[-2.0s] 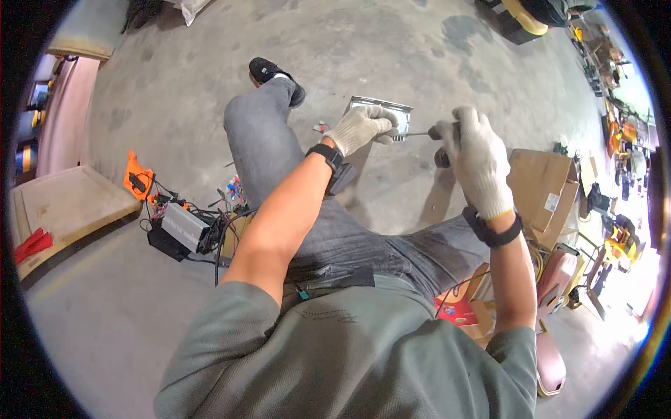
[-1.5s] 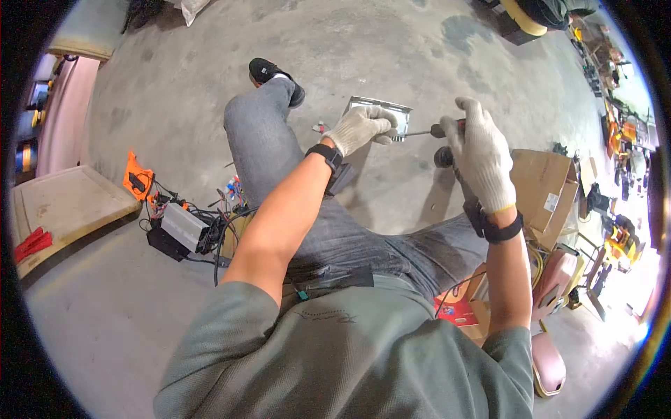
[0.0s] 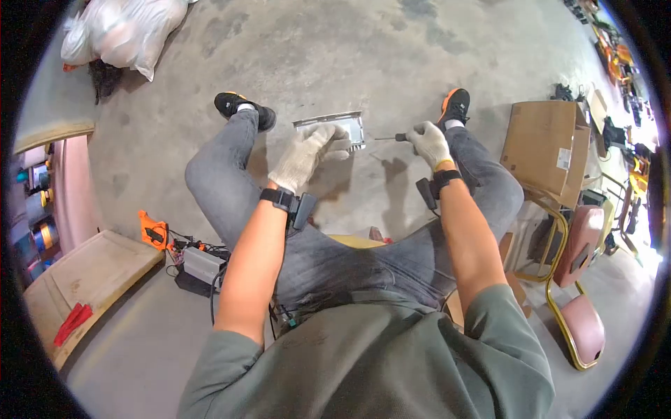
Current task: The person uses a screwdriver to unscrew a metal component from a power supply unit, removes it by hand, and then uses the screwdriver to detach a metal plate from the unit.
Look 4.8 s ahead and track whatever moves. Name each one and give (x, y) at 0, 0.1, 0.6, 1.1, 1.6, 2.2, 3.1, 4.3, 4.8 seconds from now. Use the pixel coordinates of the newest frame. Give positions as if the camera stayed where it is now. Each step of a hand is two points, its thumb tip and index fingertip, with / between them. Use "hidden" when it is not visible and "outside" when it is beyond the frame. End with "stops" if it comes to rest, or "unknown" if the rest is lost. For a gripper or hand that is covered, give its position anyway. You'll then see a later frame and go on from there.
black and red screwdriver: (399, 137) (396, 139) (390, 138) (400, 130) (420, 138) (402, 144) (397, 143) (407, 126) (378, 119)
left hand: (329, 125)/(343, 132) (328, 124)/(340, 132) (328, 122)/(341, 132) (335, 127)/(342, 132) (338, 135)/(348, 131) (341, 142)/(349, 136) (340, 141)/(347, 138) (348, 139)/(346, 121) (347, 154)/(345, 132)
right hand: (408, 132)/(414, 130) (402, 136)/(407, 135) (396, 137)/(402, 134) (410, 129)/(415, 127) (457, 140)/(451, 128) (437, 144)/(432, 134) (431, 148)/(430, 134) (443, 133)/(440, 119) (418, 122)/(418, 104)

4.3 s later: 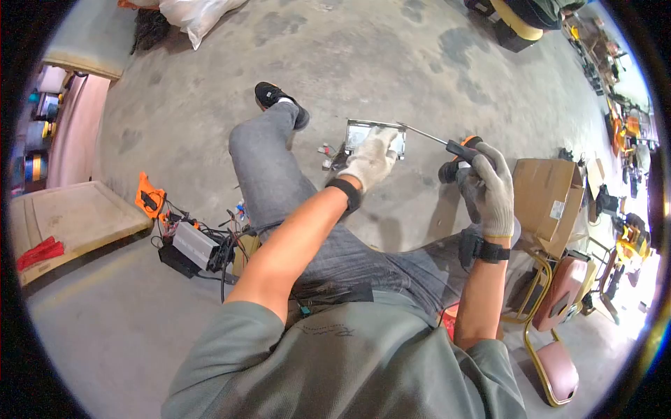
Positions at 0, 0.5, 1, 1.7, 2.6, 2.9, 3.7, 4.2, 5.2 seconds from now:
black and red screwdriver: (451, 146) (436, 132) (406, 123) (375, 114) (363, 111) (354, 111) (351, 110) stops
left hand: (393, 148)/(394, 133) (386, 162)/(388, 143) (376, 163)/(380, 140) (374, 161)/(372, 134) (377, 157)/(373, 133) (377, 157)/(374, 133) (365, 141)/(351, 117) (360, 137)/(361, 121) (349, 118)/(361, 124)
right hand: (479, 156)/(476, 146) (469, 140)/(467, 129) (431, 125)/(434, 109) (395, 120)/(394, 98) (382, 114)/(378, 97) (369, 112)/(362, 101) (366, 106)/(357, 95) (362, 113)/(353, 96) (358, 115)/(353, 98)

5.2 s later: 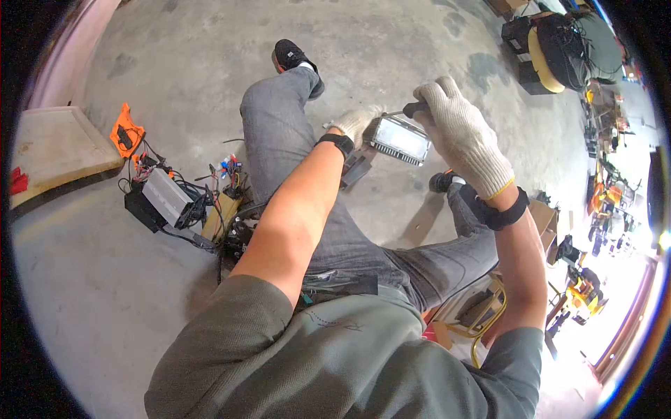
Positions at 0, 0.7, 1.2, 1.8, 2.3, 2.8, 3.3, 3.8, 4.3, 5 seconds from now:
black and red screwdriver: (410, 110) (406, 114) (405, 117) (407, 118) (410, 119) (408, 123) (407, 126) (406, 129) (404, 130) (412, 125)
left hand: (379, 107)/(388, 116) (385, 111)/(392, 125) (386, 112)/(393, 124) (385, 113)/(391, 127) (384, 113)/(390, 128) (390, 125)/(396, 128) (391, 116)/(403, 126) (396, 137)/(394, 143) (389, 119)/(395, 134) (386, 120)/(393, 133)
right hand: (420, 114)/(421, 96) (426, 127)/(414, 107) (429, 126)/(427, 108) (424, 120)/(429, 104) (427, 121)/(429, 107) (417, 135)/(414, 117) (422, 136)/(417, 115) (424, 143)/(413, 118) (415, 140)/(416, 115) (425, 129)/(431, 114)

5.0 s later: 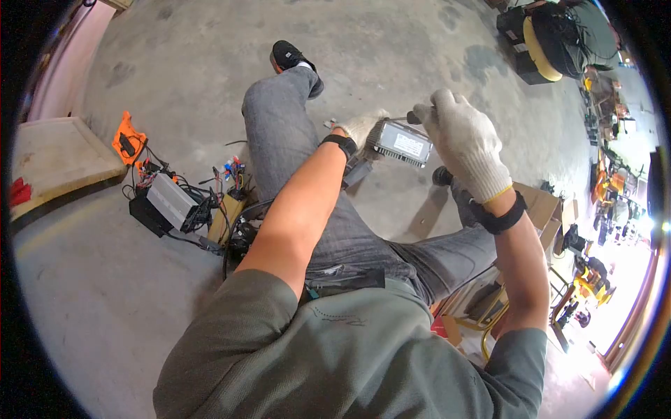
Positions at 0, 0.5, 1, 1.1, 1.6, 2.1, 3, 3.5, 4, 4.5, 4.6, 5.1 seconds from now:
black and red screwdriver: (412, 117) (417, 116) (415, 119) (413, 120) (411, 119) (406, 124) (410, 120) (410, 117) (424, 123) (462, 130) (450, 128) (401, 112)
left hand: (387, 115)/(394, 127) (392, 114)/(397, 129) (390, 114)/(396, 129) (387, 113)/(393, 128) (389, 114)/(394, 129) (391, 118)/(396, 128) (390, 114)/(394, 130) (386, 113)/(390, 127) (392, 140)/(385, 118) (399, 154)/(394, 133) (398, 147)/(394, 131) (402, 124)/(407, 114)
right hand: (426, 120)/(431, 106) (431, 113)/(440, 103) (432, 120)/(441, 108) (425, 134)/(429, 116) (427, 128)/(426, 109) (430, 135)/(417, 117) (424, 128)/(421, 108) (423, 125)/(421, 107) (440, 132)/(439, 114) (484, 135)/(476, 136) (471, 133)/(463, 135) (414, 115)/(411, 117)

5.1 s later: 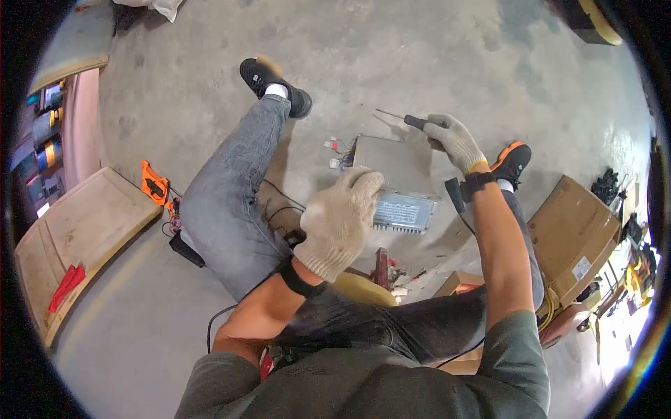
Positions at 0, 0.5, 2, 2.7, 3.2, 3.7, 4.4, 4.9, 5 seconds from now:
black and red screwdriver: (410, 120) (392, 111) (443, 274) (437, 271) (439, 269) (437, 270) (451, 271) (450, 281) (443, 282)
left hand: (371, 199)/(378, 180) (377, 189)/(385, 168) (388, 227)/(387, 206) (382, 220)/(381, 208) (378, 225)/(379, 211) (377, 213)/(380, 202) (378, 217)/(383, 206) (378, 187)/(378, 168) (377, 187)/(373, 173)
right hand: (427, 127)/(427, 123) (410, 116)/(412, 110) (467, 307)/(469, 279) (460, 303)/(463, 275) (462, 299)/(463, 273) (460, 303)/(463, 274) (477, 299)/(487, 269) (476, 309)/(487, 283) (469, 308)/(482, 283)

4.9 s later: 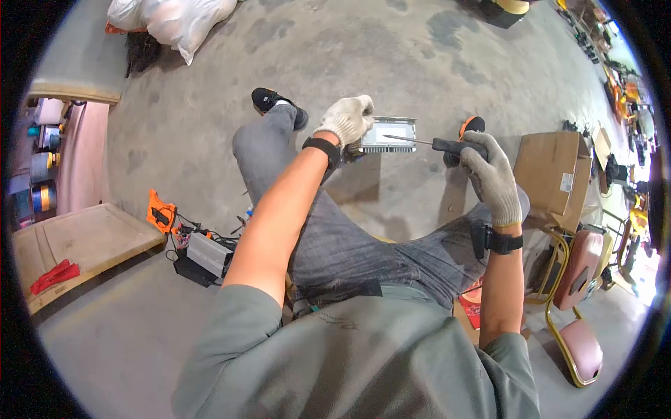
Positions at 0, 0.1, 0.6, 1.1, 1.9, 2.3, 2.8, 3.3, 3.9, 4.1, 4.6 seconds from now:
black and red screwdriver: (437, 145) (432, 144) (401, 135) (379, 134) (358, 136) (361, 132) (355, 134) (335, 144) (339, 143) (354, 134) (349, 142)
silver finned power supply unit: (388, 135) (388, 135) (381, 130) (381, 129) (374, 134) (373, 134) (367, 138) (369, 144) (367, 142) (368, 139) (368, 144)
right hand: (466, 152)/(464, 140) (460, 151)/(460, 138) (425, 144)/(423, 121) (403, 142)/(398, 119) (380, 144)/(367, 129) (383, 136)/(370, 121) (370, 139)/(369, 118) (370, 149)/(354, 135) (362, 149)/(348, 135) (380, 141)/(370, 124) (361, 143)/(357, 122)

